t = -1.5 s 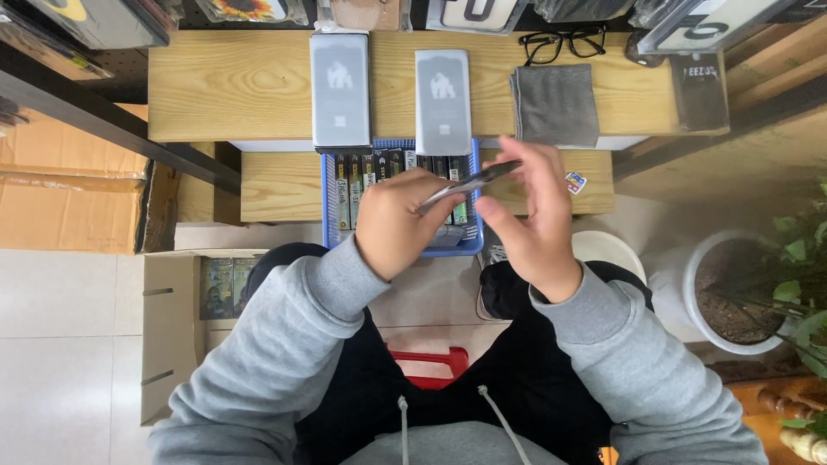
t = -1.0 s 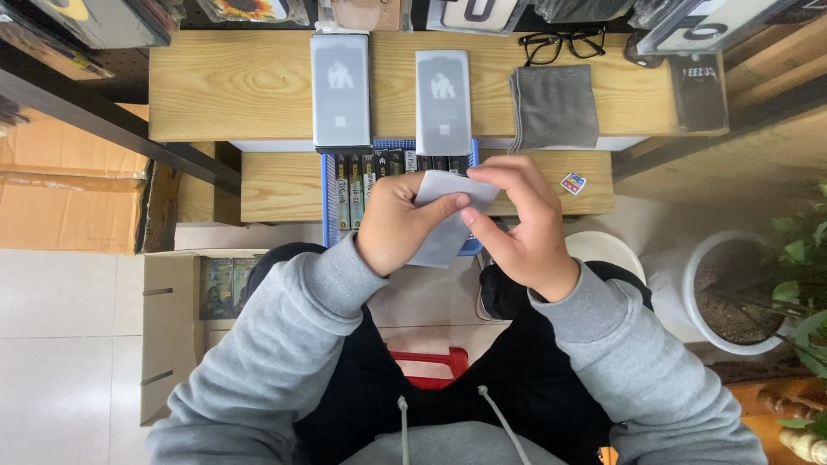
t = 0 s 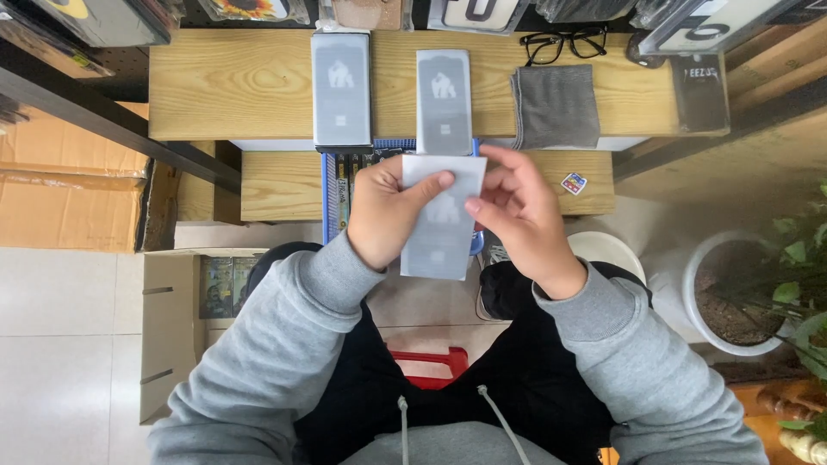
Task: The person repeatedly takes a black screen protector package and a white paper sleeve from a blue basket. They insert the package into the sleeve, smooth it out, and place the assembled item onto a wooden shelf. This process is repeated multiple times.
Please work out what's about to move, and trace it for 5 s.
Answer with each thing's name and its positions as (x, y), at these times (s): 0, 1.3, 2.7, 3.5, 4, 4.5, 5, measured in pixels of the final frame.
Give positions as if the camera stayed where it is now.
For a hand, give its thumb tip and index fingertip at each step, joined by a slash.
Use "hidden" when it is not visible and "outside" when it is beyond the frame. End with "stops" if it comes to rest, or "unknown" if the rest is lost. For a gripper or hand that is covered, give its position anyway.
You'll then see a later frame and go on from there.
white paper sleeve with screen protector inside: (439, 217) (473, 230) (483, 133) (413, 202) (409, 201) (433, 169) (496, 127)
left hand: (458, 171)/(450, 165) (479, 202)/(468, 216) (470, 193)/(469, 212) (357, 129)/(383, 152) (366, 126)/(376, 144) (402, 160)/(426, 175) (473, 198)/(460, 226)
right hand: (464, 202)/(473, 154) (522, 166)/(508, 181) (472, 187)/(467, 227) (429, 249)/(449, 281) (427, 247)/(443, 275) (445, 213)/(442, 240) (503, 175)/(484, 205)

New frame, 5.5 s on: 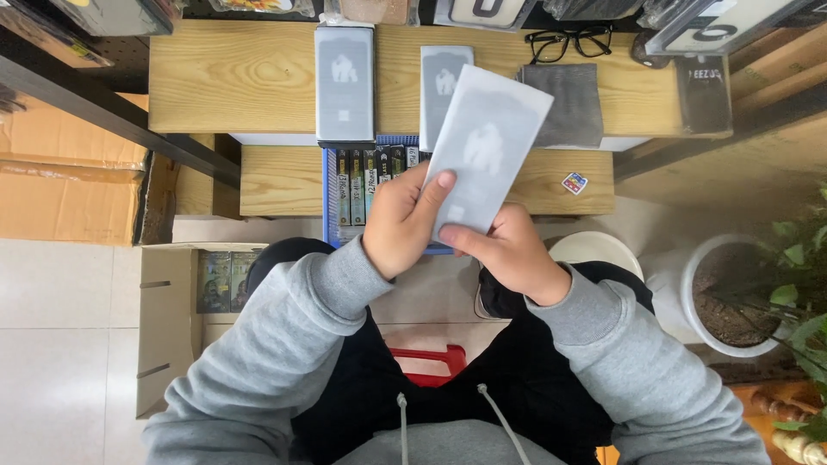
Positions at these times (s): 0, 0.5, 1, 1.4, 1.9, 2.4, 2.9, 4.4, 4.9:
white paper sleeve with screen protector inside: (482, 155) (508, 197) (503, 207) (489, 178) (438, 168) (401, 165) (374, 90) (345, 69) (346, 68)
white paper sleeve: (439, 88) (439, 88) (439, 88) (439, 88) (439, 88) (439, 88) (439, 88) (472, 98) (495, 126)
left hand: (442, 171)/(447, 201) (482, 209)/(462, 226) (482, 218)/(461, 235) (456, 186)/(452, 205) (400, 144)/(407, 166) (332, 100)/(349, 126) (343, 82)/(343, 72) (375, 90)/(341, 56) (385, 90)/(344, 57)
right hand: (438, 231)/(450, 245) (561, 148)/(537, 166) (569, 150)/(555, 171) (483, 185)/(482, 204) (433, 239)/(447, 269) (437, 222)/(443, 259) (482, 132)/(476, 157) (472, 119)/(477, 122) (483, 148)/(484, 155)

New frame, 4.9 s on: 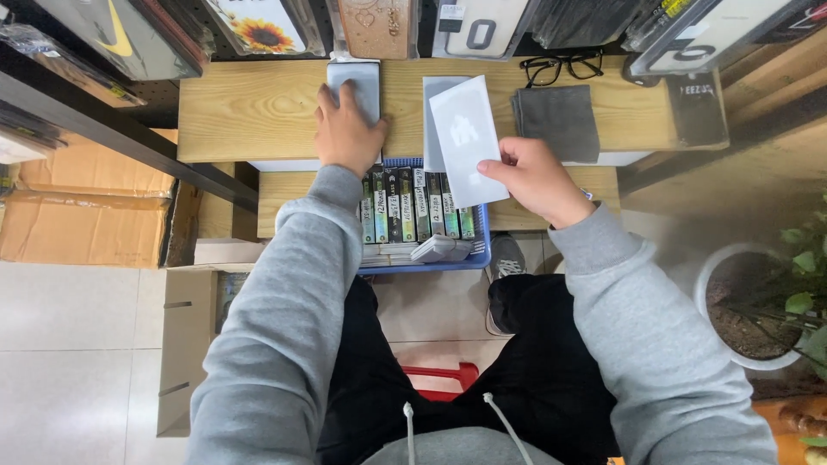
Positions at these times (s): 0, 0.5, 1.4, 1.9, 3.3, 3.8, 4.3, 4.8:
white paper sleeve: (468, 142) (484, 140) (494, 217) (481, 215) (560, 270) (501, 275) (430, 271) (411, 266)
black screen protector: hidden hidden (453, 135) (439, 119) (594, 151) (482, 231) (459, 225) (447, 223)
left hand: (389, 117)/(352, 89) (393, 104)/(444, 89) (415, 154)/(500, 186) (406, 150)/(489, 176) (493, 235)/(540, 251) (453, 185)/(522, 219) (421, 176)/(496, 202) (414, 174)/(481, 183)
right hand: (481, 165)/(482, 172) (466, 178)/(463, 180) (432, 244)/(440, 246) (444, 248)/(442, 239) (704, 93)/(623, 69) (563, 138)/(496, 127) (520, 178)/(482, 130) (469, 237)/(446, 159)

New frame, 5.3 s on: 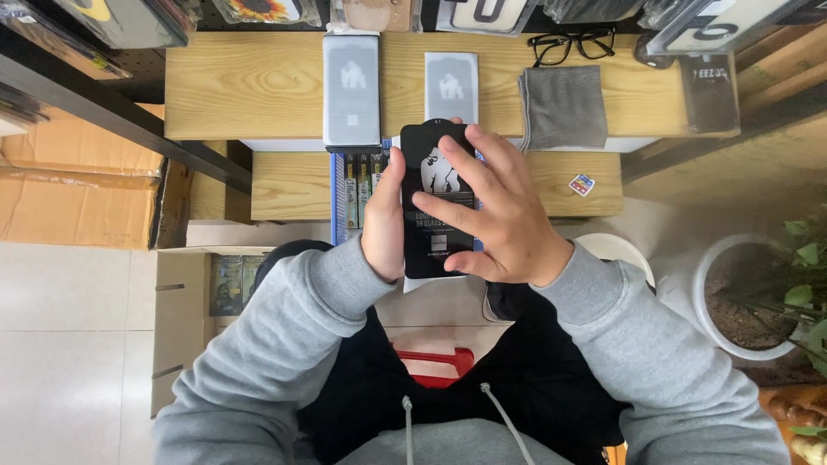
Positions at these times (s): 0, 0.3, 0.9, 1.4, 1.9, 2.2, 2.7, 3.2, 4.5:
white paper sleeve: (419, 282) (420, 275) (406, 271) (409, 289) (409, 286) (405, 278) (406, 291) (401, 294) (407, 290)
black screen protector: (437, 200) (425, 190) (418, 178) (446, 210) (438, 205) (424, 184) (445, 216) (452, 223) (446, 213)
left hand: (388, 131)/(456, 130) (375, 134)/(442, 108) (367, 132)/(428, 108) (413, 155)/(464, 123) (402, 146)/(454, 120) (378, 136)/(435, 108) (423, 153)/(482, 139) (432, 167)/(495, 190) (421, 155)/(477, 144)
right hand: (443, 272)/(411, 202) (432, 302)/(395, 233) (434, 319)/(389, 256) (476, 239)/(439, 170) (474, 254)/(445, 171) (434, 323)/(386, 262) (464, 252)/(424, 184) (505, 206)/(479, 127) (452, 258)/(415, 192)

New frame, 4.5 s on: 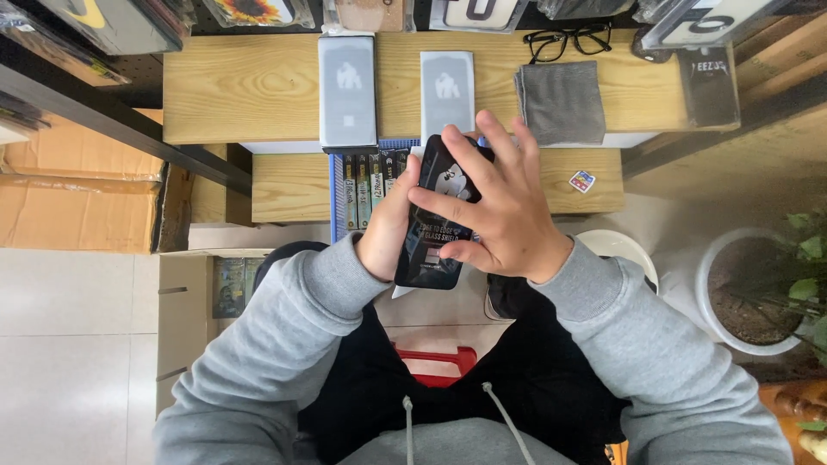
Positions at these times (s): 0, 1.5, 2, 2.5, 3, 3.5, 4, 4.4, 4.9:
white paper sleeve: (403, 291) (402, 283) (407, 267) (394, 272) (417, 274) (411, 287) (396, 290) (404, 282) (395, 294)
black screen protector: (441, 213) (434, 200) (407, 179) (400, 174) (414, 186) (430, 204) (441, 216) (429, 198) (448, 226)
left hand: (414, 155)/(471, 143) (389, 146)/(448, 124) (352, 133)/(433, 127) (341, 128)/(426, 130) (362, 134)/(442, 136) (402, 149)/(466, 145) (417, 154)/(483, 186) (388, 140)/(464, 149) (438, 167)/(493, 182)
right hand: (446, 258)/(409, 192) (470, 220)/(451, 144) (429, 303)/(387, 237) (422, 318)/(377, 262) (464, 253)/(426, 184) (442, 275)/(400, 211) (479, 232)/(458, 143) (423, 301)/(381, 242) (472, 232)/(444, 153)

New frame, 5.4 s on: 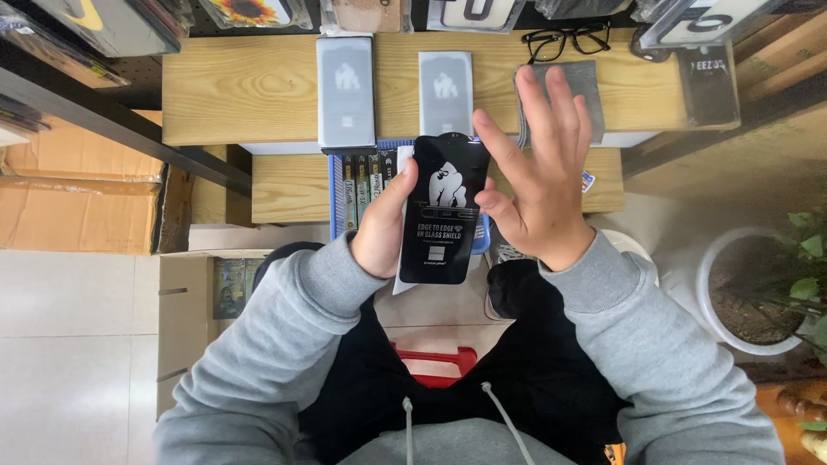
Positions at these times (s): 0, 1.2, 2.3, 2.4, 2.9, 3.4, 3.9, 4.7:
white paper sleeve: (402, 284) (394, 237) (397, 246) (397, 244) (398, 241) (394, 234) (421, 227) (414, 218)
black screen protector: (442, 209) (360, 150) (368, 165) (367, 165) (372, 163) (403, 176) (451, 214) (413, 158)
left hand: (412, 160)/(478, 166) (297, 114)/(379, 98) (298, 121)/(349, 80) (300, 120)/(350, 83) (301, 121)/(354, 90) (354, 128)/(381, 99) (432, 181)/(457, 131) (407, 180)/(353, 104)
right hand: (487, 200)/(475, 116) (462, 288)/(422, 206) (460, 296)/(421, 224) (464, 293)/(424, 220) (463, 292)/(428, 217) (456, 317)/(410, 252) (477, 275)/(431, 209) (480, 226)/(505, 115)

